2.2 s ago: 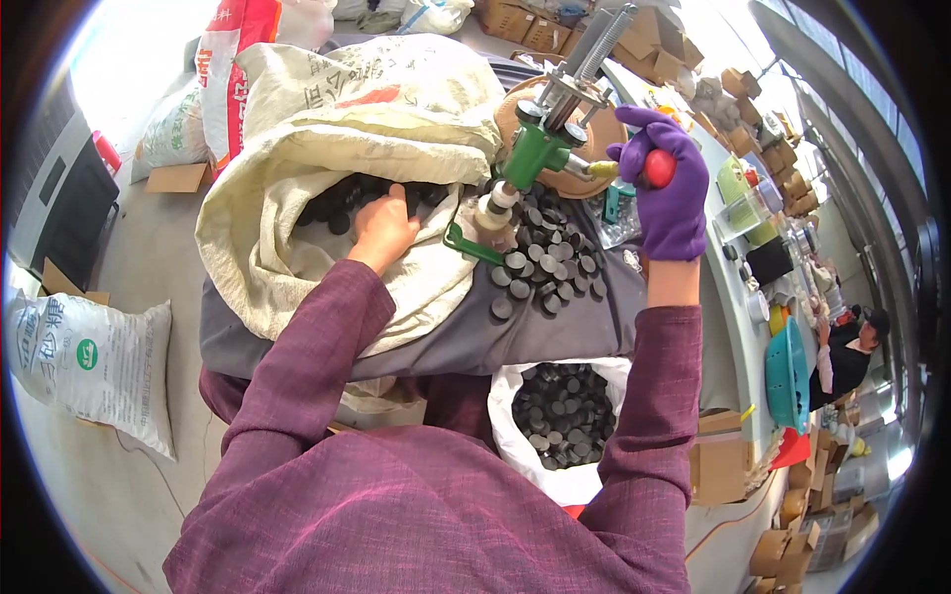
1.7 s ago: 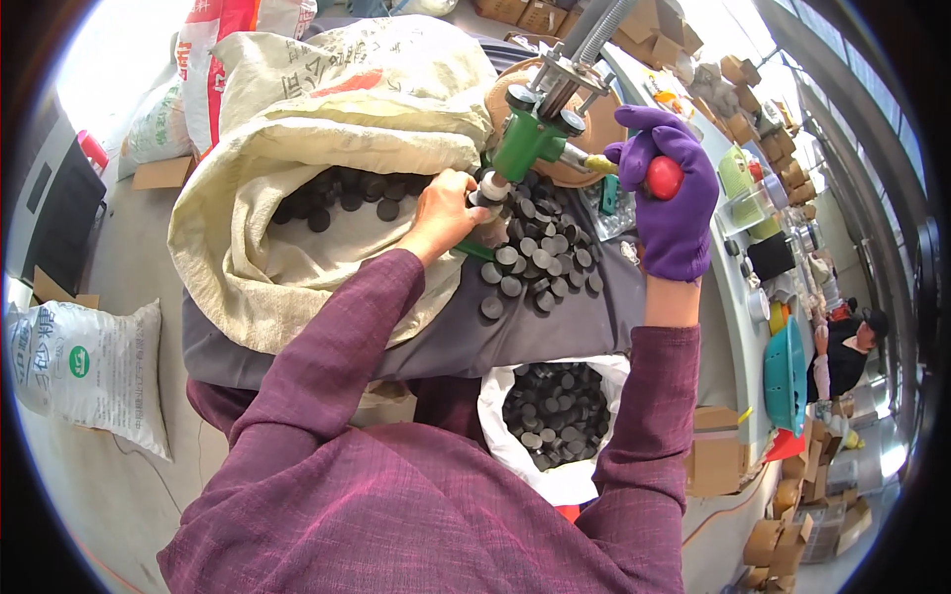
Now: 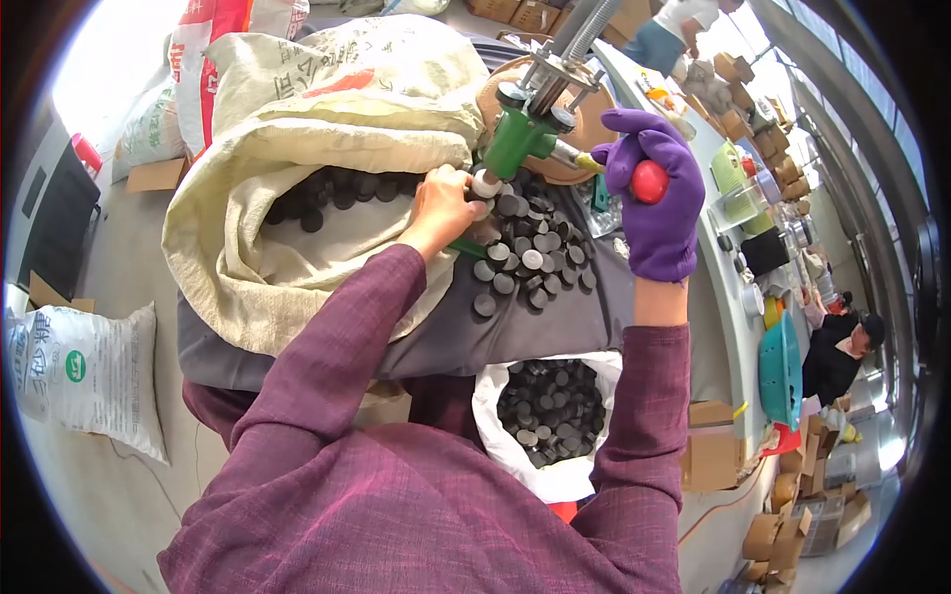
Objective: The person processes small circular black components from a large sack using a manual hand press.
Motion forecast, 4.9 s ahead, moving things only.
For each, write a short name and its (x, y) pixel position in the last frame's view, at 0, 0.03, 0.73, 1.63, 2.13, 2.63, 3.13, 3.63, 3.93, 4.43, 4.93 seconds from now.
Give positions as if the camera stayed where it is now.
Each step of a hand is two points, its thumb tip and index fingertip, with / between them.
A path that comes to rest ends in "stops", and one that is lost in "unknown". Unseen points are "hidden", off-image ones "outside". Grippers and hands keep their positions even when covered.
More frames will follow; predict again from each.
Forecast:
press lever with red knob: (609, 169) (609, 170) (570, 209) (611, 163) (585, 179) (567, 211) (603, 166) (609, 157) (603, 160) (561, 206) (593, 207)
black round cap: hidden hidden (390, 187) (454, 200) (469, 192) hidden hidden hidden hidden hidden hidden
black round cap: hidden hidden hidden hidden hidden (390, 188) (377, 209) (472, 193) (474, 194) hidden hidden
left hand: (481, 207)/(471, 188) (483, 205)/(473, 187) (391, 204)/(389, 195) (464, 213)/(453, 192) (478, 206)/(468, 184) (392, 206)/(388, 181) (379, 216)/(370, 198) (478, 210)/(464, 186) (488, 210)/(473, 190) (461, 222)/(446, 186) (452, 242)/(446, 213)
right hand: (658, 136)/(610, 115) (658, 138)/(611, 117) (557, 261)/(533, 245) (658, 121)/(612, 103) (623, 182)/(582, 163) (549, 261)/(527, 241) (648, 128)/(604, 112) (653, 119)/(611, 101) (650, 126)/(606, 109) (546, 255)/(526, 240) (608, 230)/(579, 214)

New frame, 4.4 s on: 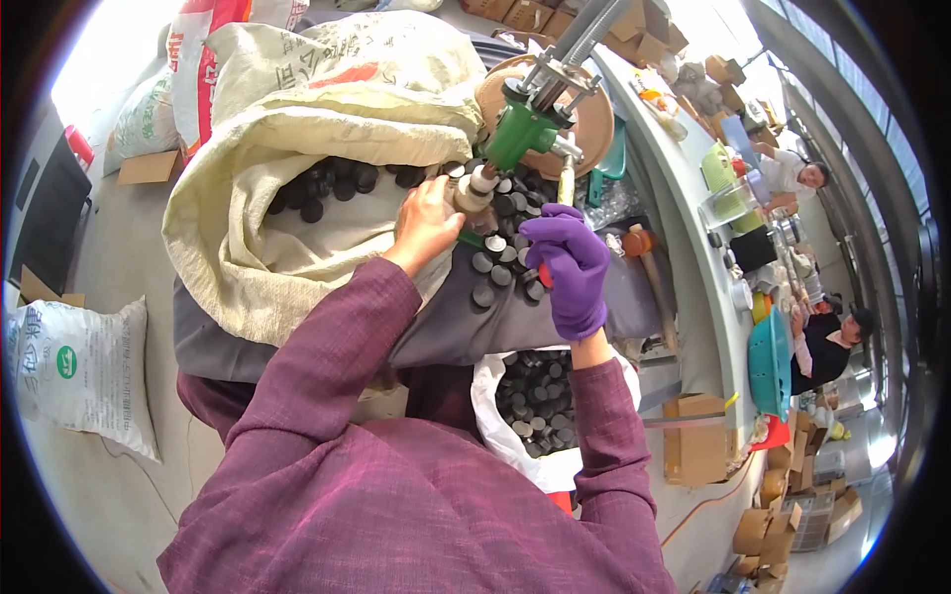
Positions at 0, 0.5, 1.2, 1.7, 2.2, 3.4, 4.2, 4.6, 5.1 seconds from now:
press lever with red knob: (563, 200) (596, 202) (629, 116) stops
handful of black round caps: hidden (522, 262) (522, 262) (522, 262) (522, 262) (540, 267) (567, 345) hidden hidden
left hand: (460, 216)/(446, 180) (451, 235)/(445, 207) (444, 206)/(441, 189) (477, 163)/(471, 153) (484, 171)/(491, 150) (487, 279)/(488, 254) (555, 357)/(559, 324) (542, 290)/(550, 261) (534, 282)/(541, 245)
right hand: (547, 248)/(529, 232) (608, 224)/(581, 208) (614, 174)/(610, 167) (498, 184)/(493, 168) (519, 205)/(521, 190) (545, 205)/(541, 196) (569, 308)/(562, 302) (606, 315)/(604, 307) (557, 239)/(567, 222)

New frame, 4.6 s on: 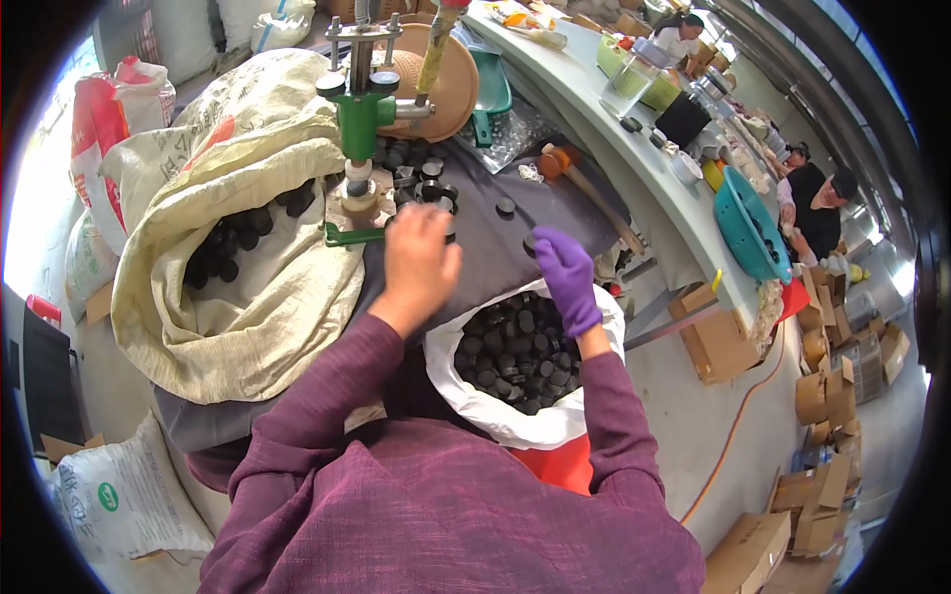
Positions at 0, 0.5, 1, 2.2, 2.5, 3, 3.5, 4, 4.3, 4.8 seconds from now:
handful of black round caps: (437, 208) (446, 208) (464, 249) hidden hidden hidden hidden hidden hidden hidden
bunch of black round caps: (409, 159) (409, 159) (409, 159) (409, 159) (409, 159) (409, 159) (409, 159) (401, 181) (398, 192) (421, 185)
left hand: (455, 250)/(449, 218) (453, 245)/(443, 207) (462, 269)/(449, 230) (388, 278)/(389, 274) (381, 279)/(383, 274) (383, 278)/(385, 273) (380, 279)/(382, 275) (378, 285)/(382, 281) (380, 281)/(383, 276) (372, 284)/(377, 278)
right hand: (538, 247)/(534, 239) (460, 194)/(466, 174) (457, 227)/(454, 220) (414, 165)/(418, 164) (501, 173)/(493, 174) (625, 216)/(631, 216) (504, 171)/(500, 158) (353, 150)/(361, 144) (393, 174)/(396, 172) (359, 137)/(354, 135)

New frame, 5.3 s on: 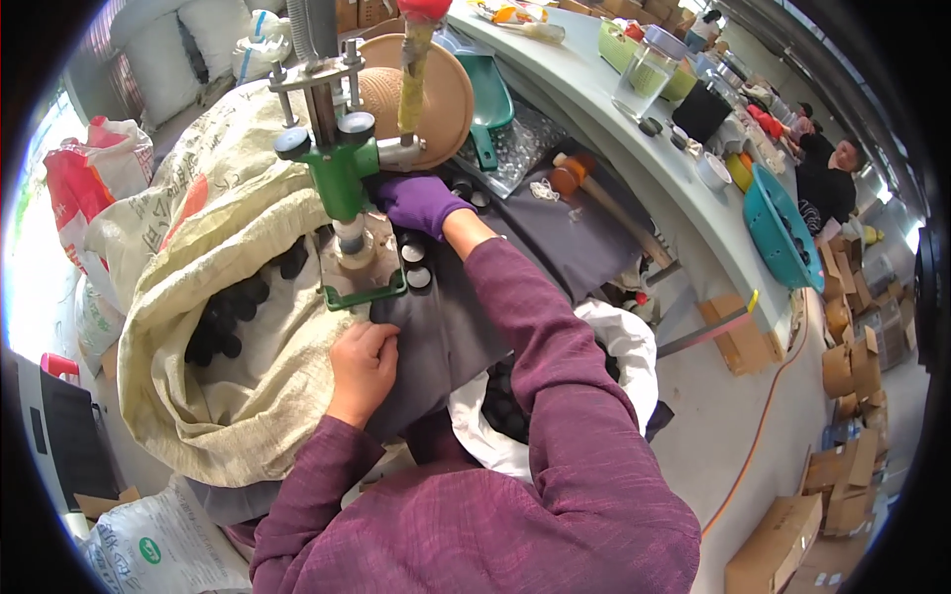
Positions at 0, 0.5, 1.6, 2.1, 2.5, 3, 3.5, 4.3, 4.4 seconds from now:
bunch of black round caps: (421, 238) (451, 260) (461, 253) (476, 270) (537, 332) hidden hidden hidden hidden
left hand: (391, 340)/(394, 335) (395, 336)/(398, 332) (401, 331)/(394, 305) (477, 289)/(454, 248) (536, 347)/(533, 310) (459, 340)/(458, 318) (424, 341)/(425, 334) (412, 346)/(417, 337) (411, 345)/(416, 336)
right hand: (388, 209)/(386, 201) (427, 201)/(426, 185) (451, 200)/(447, 196) (481, 242)/(472, 228) (546, 325)/(534, 311) (568, 295)/(560, 286) (446, 247)/(442, 232) (530, 405)/(529, 390) (538, 402)/(537, 386)

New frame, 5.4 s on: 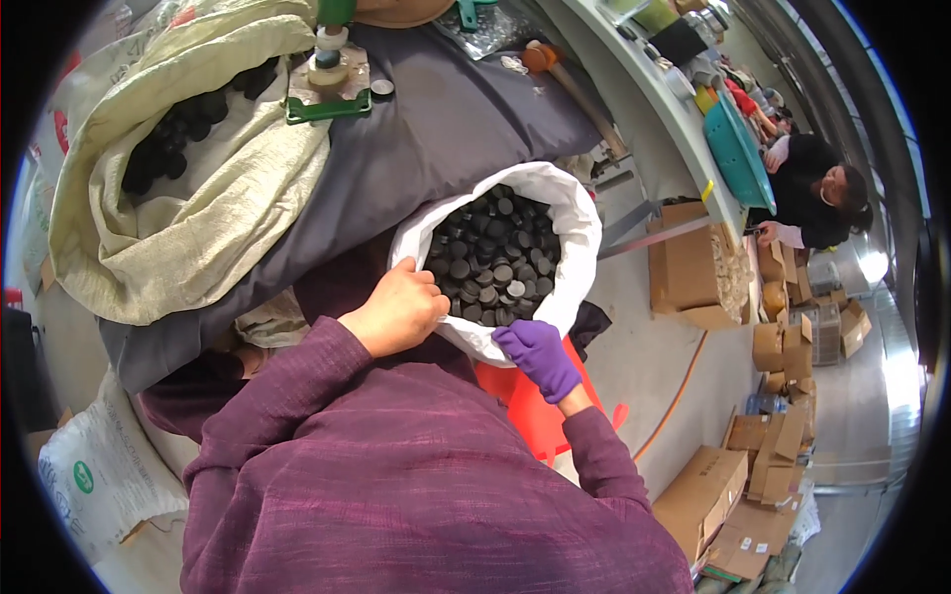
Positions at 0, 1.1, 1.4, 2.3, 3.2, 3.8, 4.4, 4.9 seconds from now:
large cream woven sack: (189, 137) (193, 131) (202, 107) (188, 129) (193, 118) (192, 119) (200, 123) (194, 127)
left hand: (433, 317)/(424, 315) (127, 136)/(121, 110) (136, 37)/(151, 25) (215, 65)/(219, 51) (264, 51)/(255, 51) (157, 117)/(152, 99) (152, 158)/(150, 131) (180, 92)/(172, 85)
right hand: (496, 334)/(500, 336) (379, 137)/(377, 127) (389, 138)/(387, 129) (370, 144)/(369, 138) (370, 145)/(373, 141) (366, 142)/(368, 139) (360, 148)/(364, 147) (363, 150)/(366, 148)

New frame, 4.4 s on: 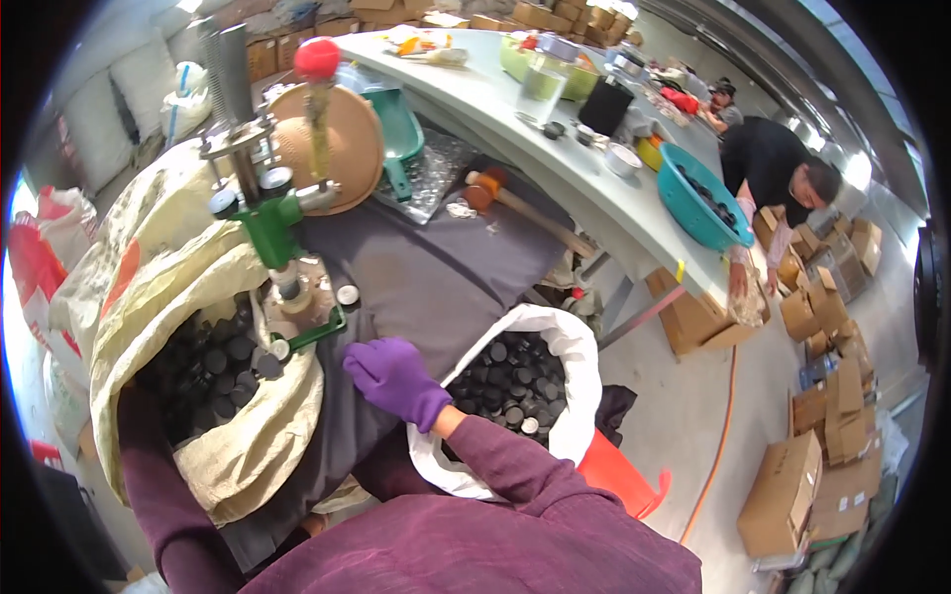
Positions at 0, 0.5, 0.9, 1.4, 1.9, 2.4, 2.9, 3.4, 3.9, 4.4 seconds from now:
green hand press: (269, 233) (269, 233) (269, 233) (269, 233) (278, 219) (291, 225) (288, 238) stops
large cream woven sack: (201, 334) (196, 340) (183, 348) (186, 363) stops
black round cap: (267, 365) (267, 365) (267, 365) (267, 365) (267, 365) (267, 365) (267, 365) (267, 365) (295, 391) (293, 375)
left hand: (169, 376)/(158, 351) (172, 314)/(162, 302) (189, 331)/(180, 317) (310, 404)/(291, 383) (315, 406)/(299, 388) (309, 412)/(301, 407) (384, 423)/(382, 397) (383, 413)/(383, 389) (306, 398)/(294, 368) (309, 381)/(289, 364)
right hand: (348, 364)/(352, 360) (352, 364)/(354, 359) (354, 358)/(355, 352) (350, 336)/(348, 313) (270, 262)/(279, 242) (282, 259)/(290, 249) (325, 291)/(336, 255) (383, 310)/(380, 288) (384, 308)/(378, 291) (427, 95)/(426, 70)

